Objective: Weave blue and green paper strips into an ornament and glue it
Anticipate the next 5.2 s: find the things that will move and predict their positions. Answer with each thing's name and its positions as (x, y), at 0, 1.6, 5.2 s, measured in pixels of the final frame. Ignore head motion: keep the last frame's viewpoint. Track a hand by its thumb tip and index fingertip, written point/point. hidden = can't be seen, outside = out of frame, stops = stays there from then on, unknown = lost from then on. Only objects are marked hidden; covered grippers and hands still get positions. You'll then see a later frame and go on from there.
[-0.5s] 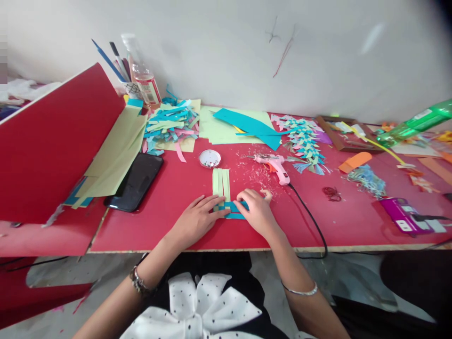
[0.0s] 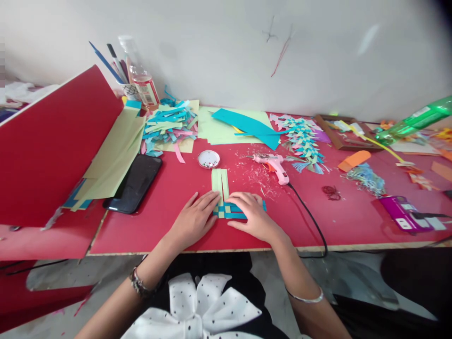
left hand: (215, 215)/(222, 198) (216, 216)/(226, 209) (220, 210)/(216, 214)
right hand: (230, 220)/(226, 204) (229, 217)/(226, 208) (286, 167)/(293, 162)

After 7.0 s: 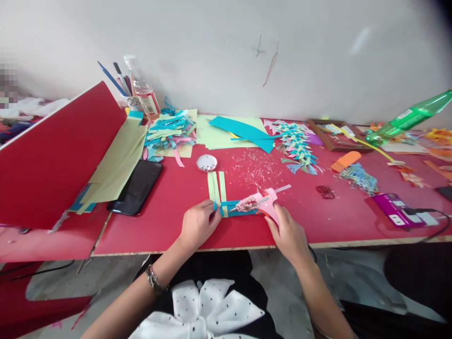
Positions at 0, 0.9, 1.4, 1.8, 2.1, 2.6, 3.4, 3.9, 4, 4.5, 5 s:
pink hot glue gun: (261, 203) (261, 203) (262, 204) (261, 204) (268, 203) (277, 202) (292, 202) (302, 200) (307, 196) (292, 180) (296, 184)
right hand: (269, 217)/(272, 203) (271, 216)/(273, 204) (266, 222)/(275, 204) (267, 220)/(274, 205) (275, 218)/(279, 205) (287, 217)/(289, 205) (301, 218)/(303, 205) (311, 216)/(314, 203) (311, 210)/(319, 198) (298, 183)/(300, 171) (237, 227)/(229, 215)

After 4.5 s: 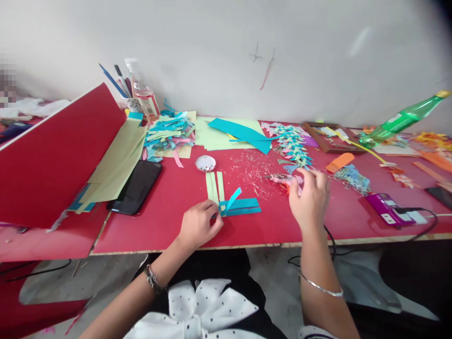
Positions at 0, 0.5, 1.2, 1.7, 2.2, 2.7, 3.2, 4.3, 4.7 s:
right hand: (294, 184)/(296, 172) (236, 226)/(227, 214) (232, 227)/(228, 215) (245, 225)/(242, 214) (249, 223)/(246, 212) (251, 223)/(248, 212) (264, 222)/(266, 212) (238, 221)/(231, 204) (241, 203)/(238, 187)

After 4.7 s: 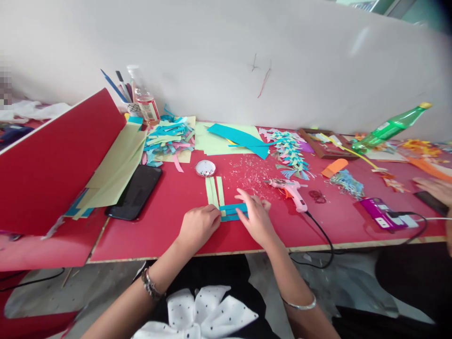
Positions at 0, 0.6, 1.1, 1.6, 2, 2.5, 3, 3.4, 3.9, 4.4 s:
pink hot glue gun: (290, 189) (290, 189) (290, 189) (290, 189) (290, 189) (290, 189) (290, 189) (289, 188) (286, 189) (256, 197)
left hand: (216, 216)/(217, 217) (215, 213)/(219, 206) (218, 212)/(219, 206) (224, 207)/(217, 210) (217, 207)/(215, 210) (216, 206)/(213, 211) (217, 207)/(213, 211) (216, 207)/(212, 212) (216, 204)/(211, 211) (217, 204)/(211, 215)
right hand: (241, 207)/(237, 191) (235, 205)/(228, 194) (237, 203)/(240, 206) (231, 201)/(232, 206) (236, 226)/(233, 212) (235, 230)/(234, 212) (242, 224)/(238, 211) (286, 196)/(296, 192) (281, 200)/(292, 195) (253, 213)/(264, 199)

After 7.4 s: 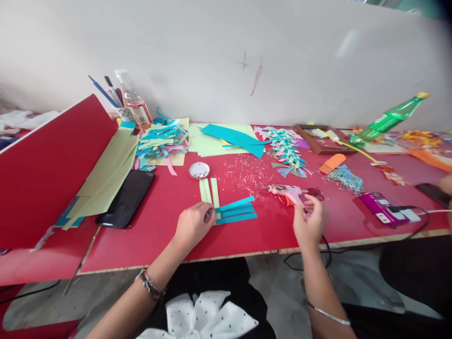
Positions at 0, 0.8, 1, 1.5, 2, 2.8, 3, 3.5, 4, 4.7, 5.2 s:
pink hot glue gun: (290, 194) (290, 194) (290, 194) (290, 194) (290, 194) (290, 194) (290, 194) (290, 194) (289, 193) (290, 194) (301, 188)
left hand: (212, 212)/(213, 212) (209, 211)/(213, 211) (208, 211)/(212, 211) (209, 210)/(213, 210) (209, 211)/(213, 211) (209, 212)/(213, 211) (202, 201)/(206, 199) (208, 204)/(207, 187) (204, 184)/(205, 177) (207, 184)/(205, 184) (210, 205)/(211, 207)
right hand: (297, 203)/(302, 195) (230, 223)/(229, 208) (239, 219)/(239, 207) (226, 225)/(226, 210) (245, 217)/(247, 204) (253, 214)/(254, 203) (268, 210)/(271, 205) (250, 211)/(246, 203) (302, 203)/(304, 198) (294, 207)/(299, 203) (299, 204)/(308, 197)

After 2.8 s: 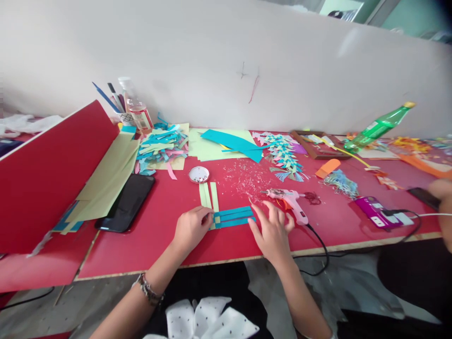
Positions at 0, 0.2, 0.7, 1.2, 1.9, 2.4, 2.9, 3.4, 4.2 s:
pink hot glue gun: (288, 199) (288, 199) (288, 199) (287, 197) (288, 198) (299, 193) (244, 189) (234, 193) (233, 190)
left hand: (209, 216)/(213, 215) (203, 206)/(206, 203) (208, 208)/(207, 192) (204, 188)/(205, 182) (207, 188)/(205, 188) (211, 210)/(212, 211) (227, 248)/(226, 251) stops
right hand: (253, 219)/(253, 207) (267, 214)/(270, 209) (250, 215)/(246, 207) (300, 208)/(301, 202) (292, 211)/(297, 207) (297, 209)/(305, 202) (248, 205)/(256, 190) (244, 207)/(246, 191) (245, 202)/(244, 189)

